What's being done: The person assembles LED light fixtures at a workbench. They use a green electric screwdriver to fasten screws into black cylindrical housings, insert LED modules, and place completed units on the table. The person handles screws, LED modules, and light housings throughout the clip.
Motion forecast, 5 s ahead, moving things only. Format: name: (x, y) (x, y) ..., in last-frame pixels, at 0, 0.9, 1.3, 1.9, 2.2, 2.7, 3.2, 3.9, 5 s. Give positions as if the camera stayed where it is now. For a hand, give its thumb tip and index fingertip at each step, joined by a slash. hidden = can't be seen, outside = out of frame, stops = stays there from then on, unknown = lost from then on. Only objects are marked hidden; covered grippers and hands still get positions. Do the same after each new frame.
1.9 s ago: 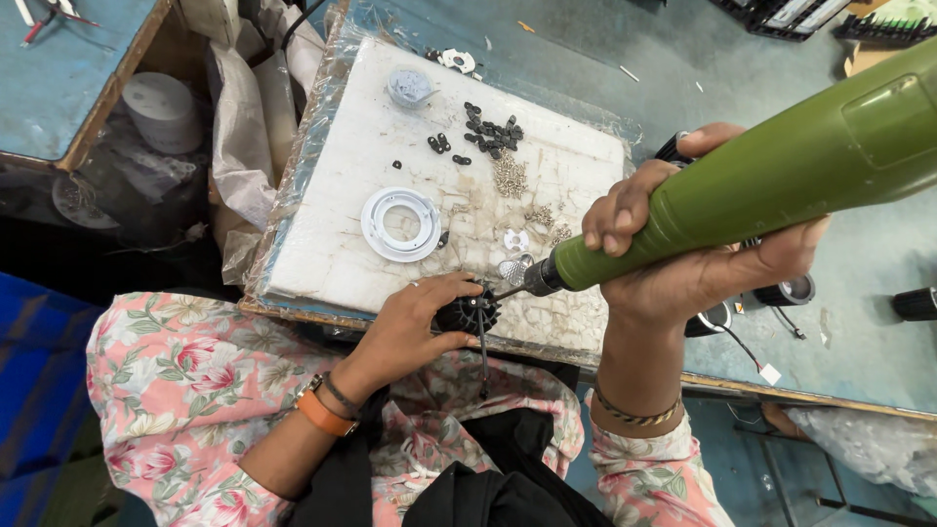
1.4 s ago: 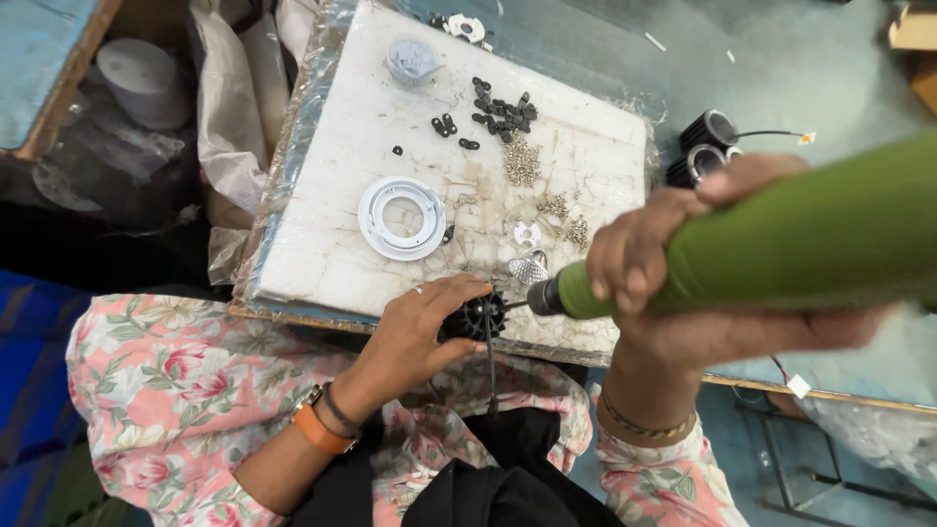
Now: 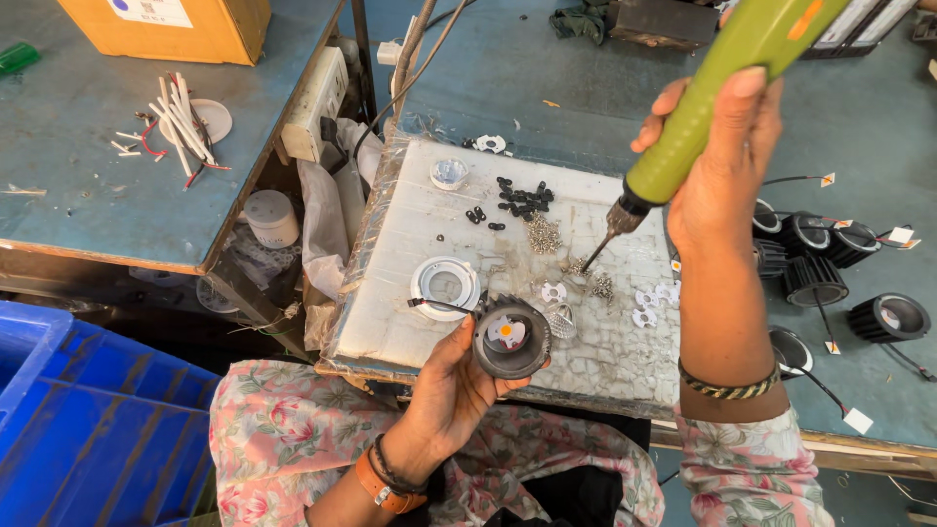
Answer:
green electric screwdriver: (700, 117) hidden hidden (697, 41) stops
black cylindrical housing with LED module: (511, 338) (513, 327) (526, 332) (532, 335) (532, 336) (505, 326) (491, 332) (648, 313) (928, 386)
left hand: (462, 314)/(515, 322) (469, 319)/(507, 306) (479, 314)/(529, 312) (493, 323)/(524, 313) (493, 326)/(520, 320) (463, 319)/(477, 290) (472, 339)/(469, 291) (460, 374)/(446, 378) (480, 362)/(454, 381)
right hand: (759, 87)/(720, 39) (517, 368)/(562, 323) (519, 375)/(577, 323) (513, 383)/(547, 349) (512, 382)/(540, 347) (518, 370)/(535, 344) (510, 372)/(534, 343) (633, 346)/(678, 296) (891, 387)/outside

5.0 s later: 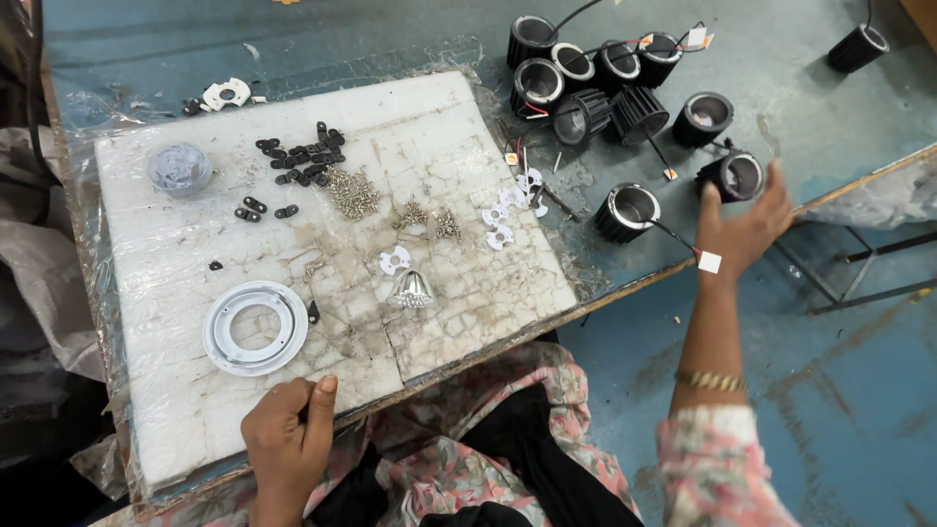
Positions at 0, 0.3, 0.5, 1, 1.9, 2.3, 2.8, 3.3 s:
black cylindrical housing with wired white chip: (627, 212) (627, 213) (636, 215) (441, 436) (131, 519) (129, 469) (139, 411) (178, 391)
white plastic trim ring: (255, 328) (255, 328) (255, 328) (255, 328) (255, 328) (236, 330) (251, 325) (389, 96)
silver reflector cone: (411, 290) (411, 290) (411, 290) (411, 290) (253, 320) (238, 323) (252, 321) (389, 87)
left hand: (329, 377)/(311, 412) (331, 377)/(318, 402) (336, 380)/(327, 390) (466, 462)/(431, 352) (231, 478)/(95, 471) (228, 435)/(94, 424) (229, 392)/(104, 380) (251, 378)/(137, 357)
right hand: (706, 192)/(757, 170) (612, 240)/(644, 198) (613, 227)/(636, 197) (481, 449)/(466, 355) (253, 333)/(239, 302) (251, 382)/(189, 289) (265, 372)/(199, 296) (374, 126)/(379, 41)

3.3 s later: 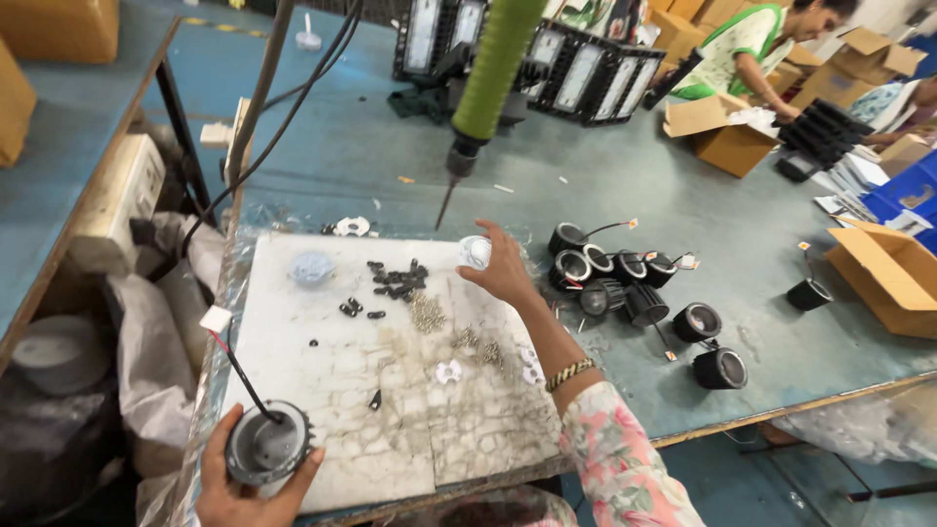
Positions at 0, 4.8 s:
white plastic trim ring: (474, 256) (503, 262)
silver reflector cone: (476, 250) (505, 253)
right hand: (459, 274)/(478, 222) (457, 476)/(458, 481)

